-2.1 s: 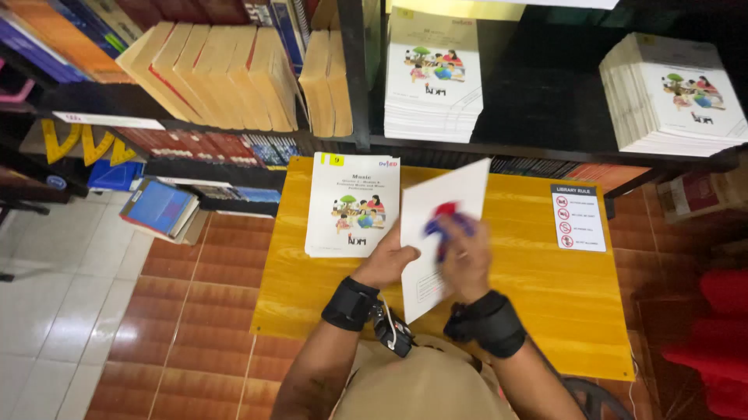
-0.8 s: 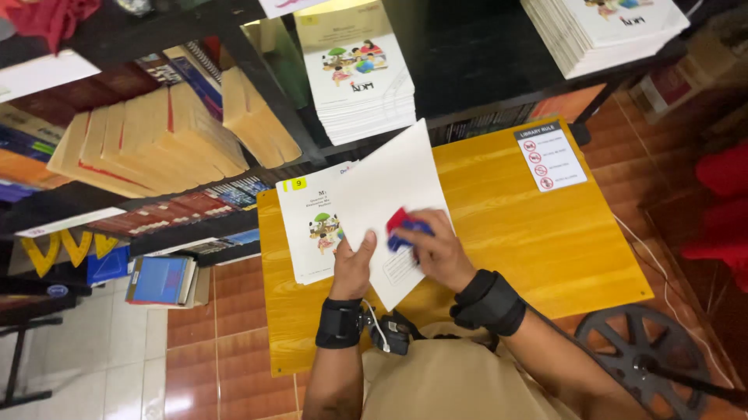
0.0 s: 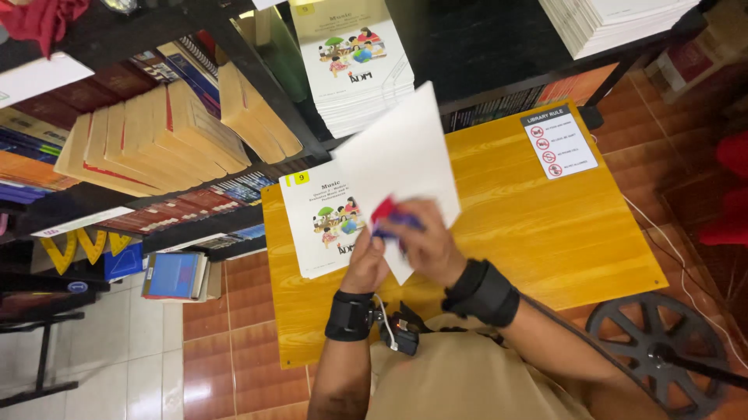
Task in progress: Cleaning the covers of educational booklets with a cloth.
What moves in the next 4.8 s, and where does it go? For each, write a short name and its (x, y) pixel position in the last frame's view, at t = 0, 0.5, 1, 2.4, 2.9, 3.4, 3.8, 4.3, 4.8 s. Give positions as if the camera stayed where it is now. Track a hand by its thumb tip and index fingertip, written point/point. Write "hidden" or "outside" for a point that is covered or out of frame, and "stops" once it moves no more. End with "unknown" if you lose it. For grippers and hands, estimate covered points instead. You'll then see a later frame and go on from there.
white Music booklet: (395, 177) (383, 183) (377, 189) (375, 172) (373, 177) (392, 176) (395, 167) (408, 182) (401, 194)
red and blue cloth: (393, 218) (455, 179) (443, 197) (410, 233) (419, 221) (420, 215) (416, 205) (441, 194) (426, 220)
left hand: (375, 238)/(391, 208) (380, 232)/(381, 213) (381, 232)/(380, 210) (378, 236)/(379, 219) (376, 237)/(377, 217) (381, 233)/(388, 217) (382, 226)/(391, 209) (397, 236)/(403, 215) (405, 250)/(401, 208)
right hand: (403, 233)/(384, 223) (460, 194)/(448, 172) (444, 204)/(435, 188) (427, 244)/(402, 236) (434, 233)/(410, 224) (435, 227)/(412, 215) (433, 221)/(411, 204) (442, 196)/(444, 184) (434, 217)/(409, 205)

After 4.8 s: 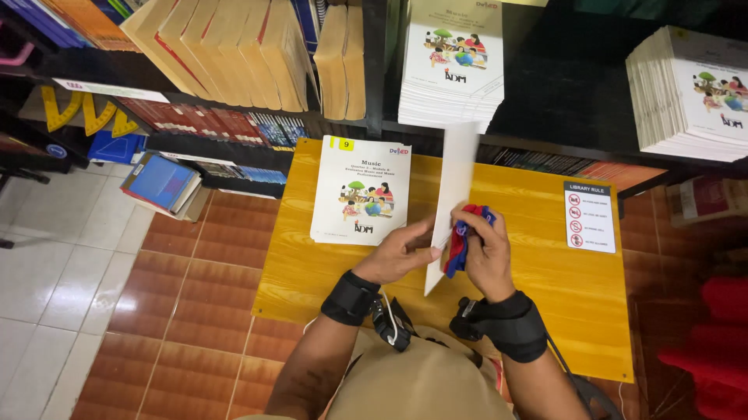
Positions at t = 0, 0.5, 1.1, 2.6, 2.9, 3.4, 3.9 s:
red and blue cloth: (466, 233) (462, 238) (465, 241) (466, 245) (486, 243) (538, 261) (552, 267)
left hand: (438, 253)/(445, 213) (449, 261)/(450, 206) (448, 264)/(449, 207) (449, 257)/(450, 211) (420, 242)/(432, 208) (361, 229)/(369, 200) (354, 233)/(361, 204)
right hand: (473, 234)/(458, 214) (443, 243)/(453, 218) (447, 246)/(456, 218) (448, 247)/(457, 221) (470, 238)/(478, 217) (531, 242)/(539, 232) (543, 252)/(552, 241)

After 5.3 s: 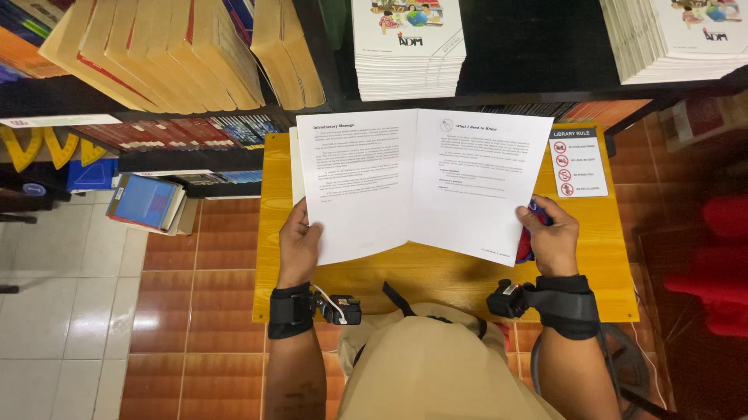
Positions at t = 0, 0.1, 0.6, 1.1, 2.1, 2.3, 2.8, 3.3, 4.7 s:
white Music booklet: (418, 181) (418, 181) (416, 182) (412, 179) (468, 168) (479, 156) (425, 64) (404, 48) (405, 28)
red and blue cloth: (533, 228) (533, 228) (532, 228) (516, 236) (526, 230) (541, 217) (520, 130) (491, 84) (489, 42)
left hand: (320, 227)/(314, 194) (319, 226)/(313, 194) (318, 227)/(311, 195) (324, 228)/(318, 194) (403, 195)/(403, 176) (414, 185)/(417, 169) (392, 105)/(390, 87) (374, 71)/(354, 57) (380, 39)/(358, 15)
right hand: (519, 210)/(524, 197) (518, 210)/(524, 197) (518, 209)/(523, 198) (506, 214)/(508, 199) (524, 206)/(523, 187) (536, 193)/(537, 174) (505, 127)/(515, 96) (475, 78)/(480, 58) (474, 29)/(483, 25)

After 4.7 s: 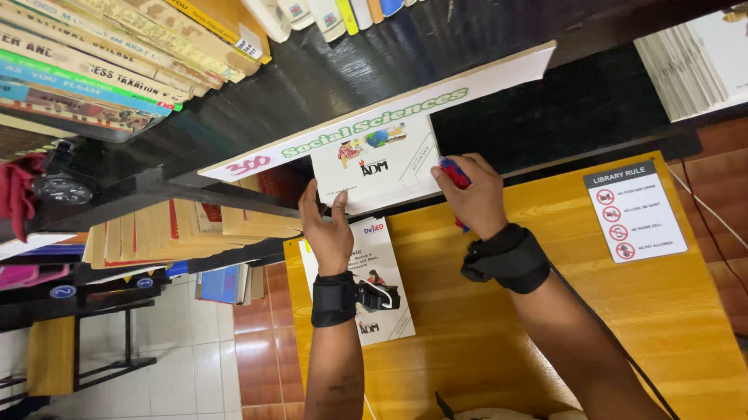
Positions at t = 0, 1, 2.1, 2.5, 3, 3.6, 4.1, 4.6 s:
white Music booklet: (374, 154) (379, 130) stops
white Music booklet: (372, 274) (372, 274) (420, 298) (437, 309) (499, 336) (548, 342) (540, 336) (526, 344)
red and blue cloth: (456, 178) (448, 252) (466, 358) (513, 348) (576, 352) (695, 411) outside (681, 418)
left hand: (341, 195)/(313, 180) (336, 272)/(322, 256) (351, 333)/(341, 308) (399, 355)/(405, 338) (487, 405)/(492, 383) outside/(561, 411) outside/(544, 407) outside/(533, 415)
right hand: (435, 170)/(446, 160) (438, 252)/(441, 239) (446, 331)/(449, 332) (500, 338)/(504, 314) (584, 351)/(592, 327) (673, 416)/(684, 401) outside outside/(671, 410)

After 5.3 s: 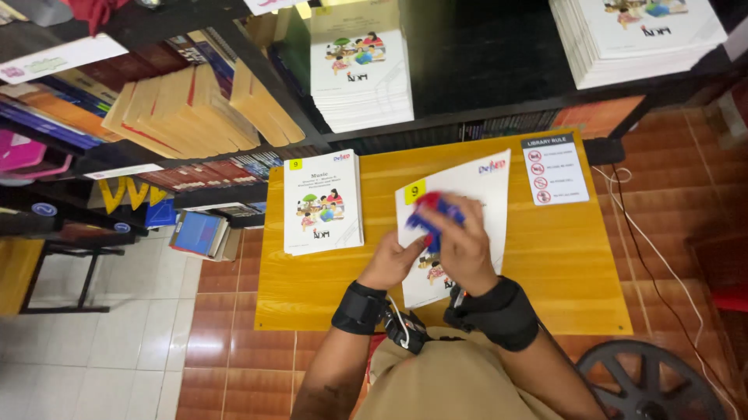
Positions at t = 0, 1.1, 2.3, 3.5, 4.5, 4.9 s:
white Music booklet: (458, 224) (453, 230) (455, 216) (459, 208) (433, 199) (447, 199)
red and blue cloth: (432, 217) (463, 203) (434, 221) (472, 201) (462, 213) (434, 229)
left hand: (424, 243)/(429, 240) (431, 239)/(438, 230) (427, 240)/(434, 225) (431, 212)/(440, 204) (406, 206)/(412, 192) (414, 204)/(423, 191)
right hand: (461, 221)/(436, 198) (469, 219)/(451, 198) (454, 232)/(433, 211) (483, 213)/(468, 191) (471, 223)/(451, 206) (452, 233)/(428, 221)

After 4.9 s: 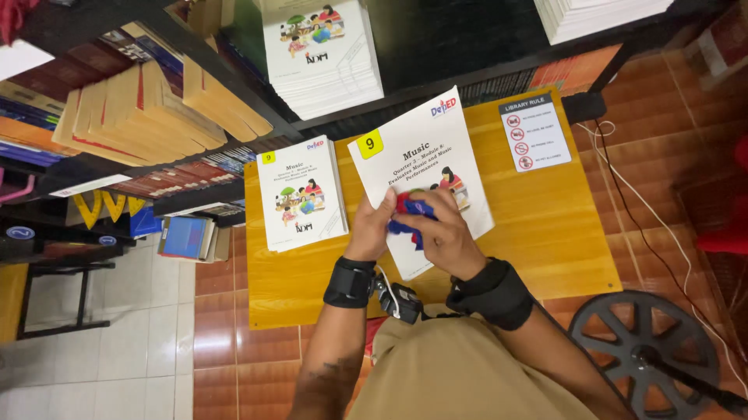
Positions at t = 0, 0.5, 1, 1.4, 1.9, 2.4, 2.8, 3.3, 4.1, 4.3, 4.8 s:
white Music booklet: (423, 181) (425, 171) (424, 169) (422, 171) (410, 169) (406, 169) (398, 169) (428, 162) (416, 149) (402, 147) (396, 142)
red and blue cloth: (411, 215) (416, 214) (442, 192) (428, 205) (459, 183) (477, 178) (472, 179) (424, 192) (433, 196) (404, 227) (397, 235)
left hand: (389, 191)/(398, 175) (378, 207)/(409, 188) (394, 199)/(407, 192) (387, 201)/(401, 192) (379, 202)/(391, 194) (374, 200)/(385, 190) (369, 201)/(377, 184) (396, 204)/(409, 182) (391, 202)/(404, 189) (382, 199)/(394, 186) (376, 194)/(384, 177)
right hand: (432, 216)/(405, 207) (436, 219)/(405, 212) (453, 204)/(429, 193) (438, 210)/(417, 198) (473, 196)/(447, 179) (482, 194)/(458, 175) (480, 195)/(459, 173) (436, 204)/(413, 189) (444, 209)/(415, 194) (419, 239)/(395, 229) (418, 242)/(391, 233)

